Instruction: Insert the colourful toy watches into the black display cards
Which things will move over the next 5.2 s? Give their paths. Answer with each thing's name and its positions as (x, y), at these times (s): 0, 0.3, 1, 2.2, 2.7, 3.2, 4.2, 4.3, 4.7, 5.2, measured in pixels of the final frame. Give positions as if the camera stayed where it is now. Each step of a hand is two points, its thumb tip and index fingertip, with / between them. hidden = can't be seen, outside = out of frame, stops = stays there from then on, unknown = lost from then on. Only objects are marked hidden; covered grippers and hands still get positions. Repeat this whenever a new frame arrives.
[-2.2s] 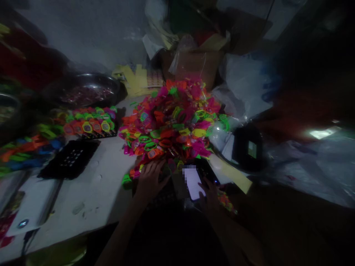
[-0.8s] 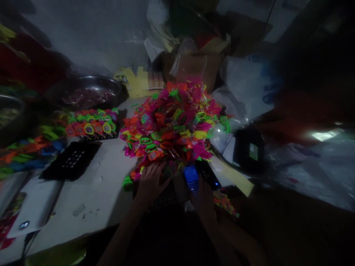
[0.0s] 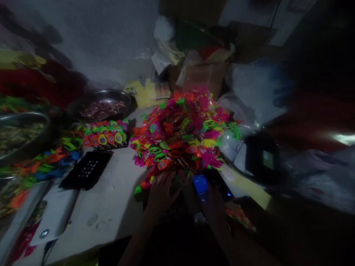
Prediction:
right hand: (200, 193)/(208, 182) (211, 197)/(210, 185) (215, 201)/(211, 188) (208, 186)/(208, 176) (213, 198)/(213, 185) (212, 200)/(212, 188) (216, 212)/(212, 204) stops

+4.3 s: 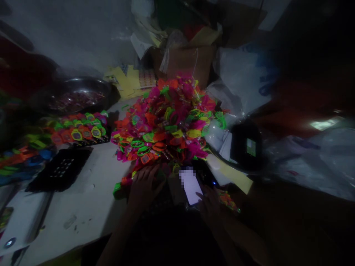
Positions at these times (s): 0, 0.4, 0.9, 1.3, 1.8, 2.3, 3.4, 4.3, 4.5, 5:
right hand: (199, 200)/(196, 194) (200, 199)/(196, 193) (201, 200)/(196, 194) (198, 195)/(198, 185) (194, 190)/(194, 179) (193, 190)/(193, 179) (189, 189)/(195, 177) (185, 175)/(188, 168) (192, 182)/(190, 180) (198, 199)/(196, 195)

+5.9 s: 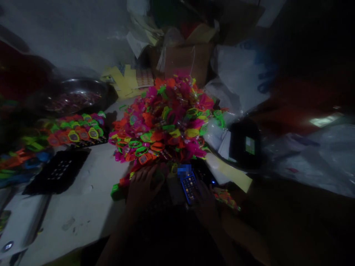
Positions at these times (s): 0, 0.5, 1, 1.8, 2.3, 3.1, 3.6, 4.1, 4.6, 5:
pink toy watch: (119, 156) (119, 156) (119, 156) (115, 154) (105, 233) (143, 211) (132, 211) (122, 204) (120, 202) (119, 204)
left hand: (160, 180)/(156, 166) (160, 181)/(156, 166) (161, 181)/(157, 165) (122, 155)/(118, 158) (97, 244)/(99, 228) (119, 229)/(121, 218) (126, 220)/(128, 210) (127, 215)/(125, 206) (124, 213)/(121, 203) (121, 214)/(121, 207)
right hand: (194, 201)/(191, 190) (193, 200)/(192, 187) (197, 206)/(195, 196) (196, 207)/(194, 198) unknown

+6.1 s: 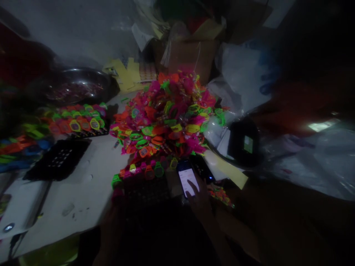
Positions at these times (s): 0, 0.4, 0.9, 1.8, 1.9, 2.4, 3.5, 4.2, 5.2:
right hand: (188, 192)/(188, 181) (187, 192)/(190, 178) (189, 191)/(191, 179) (189, 190)/(193, 178) (189, 190)/(193, 178) (191, 191)/(194, 180) (187, 175)/(188, 165) (189, 175)/(189, 168) (186, 187)/(194, 173)

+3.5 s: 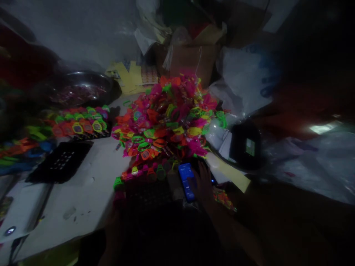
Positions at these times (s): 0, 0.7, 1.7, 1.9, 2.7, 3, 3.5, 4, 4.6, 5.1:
black display card with watches: (148, 194) (148, 194) (149, 195) (149, 196) (143, 200) (143, 200) (143, 200) (143, 201) (144, 196) (145, 196)
pink toy watch: (119, 197) (119, 197) (121, 196) (122, 195) (124, 196) (124, 196) (124, 196) (125, 202) (124, 197) (125, 197)
green toy watch: hidden hidden hidden hidden hidden (117, 147) (104, 201) (148, 199) (135, 190) (130, 188)
left hand: (122, 210)/(121, 203) (122, 210)/(122, 203) (125, 209)/(123, 202) (124, 208)/(123, 199) (107, 169)/(103, 164) (114, 154)/(116, 154) (92, 235)/(101, 222) (124, 222)/(122, 214) (124, 207)/(122, 198) (124, 208)/(124, 200)
right hand: (189, 178)/(190, 168) (191, 178)/(190, 171) (188, 191)/(196, 177) (182, 185)/(193, 171) (184, 188)/(191, 173) (187, 188)/(190, 177) (128, 237)/(130, 215) (133, 207)/(137, 207) (131, 196)/(133, 187) (128, 191)/(124, 194)

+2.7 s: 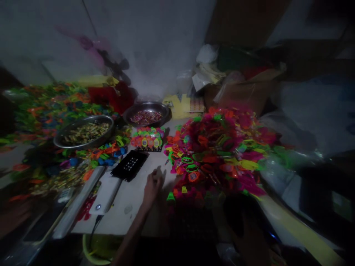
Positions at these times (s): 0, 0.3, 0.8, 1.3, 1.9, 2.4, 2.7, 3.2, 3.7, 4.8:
black display card with watches: (192, 220) (192, 220) (192, 220) (190, 220) (191, 215) (190, 216) (189, 218) (191, 218) (190, 217) (160, 217)
pink toy watch: (171, 208) (171, 208) (171, 208) (172, 214) (171, 209) (170, 210) (172, 211) (171, 210) (170, 208) (131, 224)
green toy watch: hidden (168, 160) (159, 206) (195, 221) (182, 206) (178, 203) (178, 202) (179, 204) (178, 205) (139, 213)
yellow toy watch: hidden hidden hidden hidden hidden hidden (220, 198) (221, 200) (222, 198) (204, 211)
left hand: (160, 177)/(156, 172) (166, 166)/(166, 166) (151, 233)/(154, 225) (171, 235)/(168, 225) (171, 219)/(169, 209) (171, 220)/(170, 213) (170, 219)/(172, 214) (174, 220)/(173, 211) (171, 219)/(172, 209) (144, 221)/(140, 218)
right hand: (230, 225)/(240, 210) (235, 227)/(239, 214) (178, 253)/(180, 230) (182, 224)/(183, 225) (180, 210)/(180, 202) (177, 204)/(171, 206) (176, 209)/(171, 209) (178, 218)/(173, 210) (176, 220)/(172, 213) (205, 216)/(205, 201)

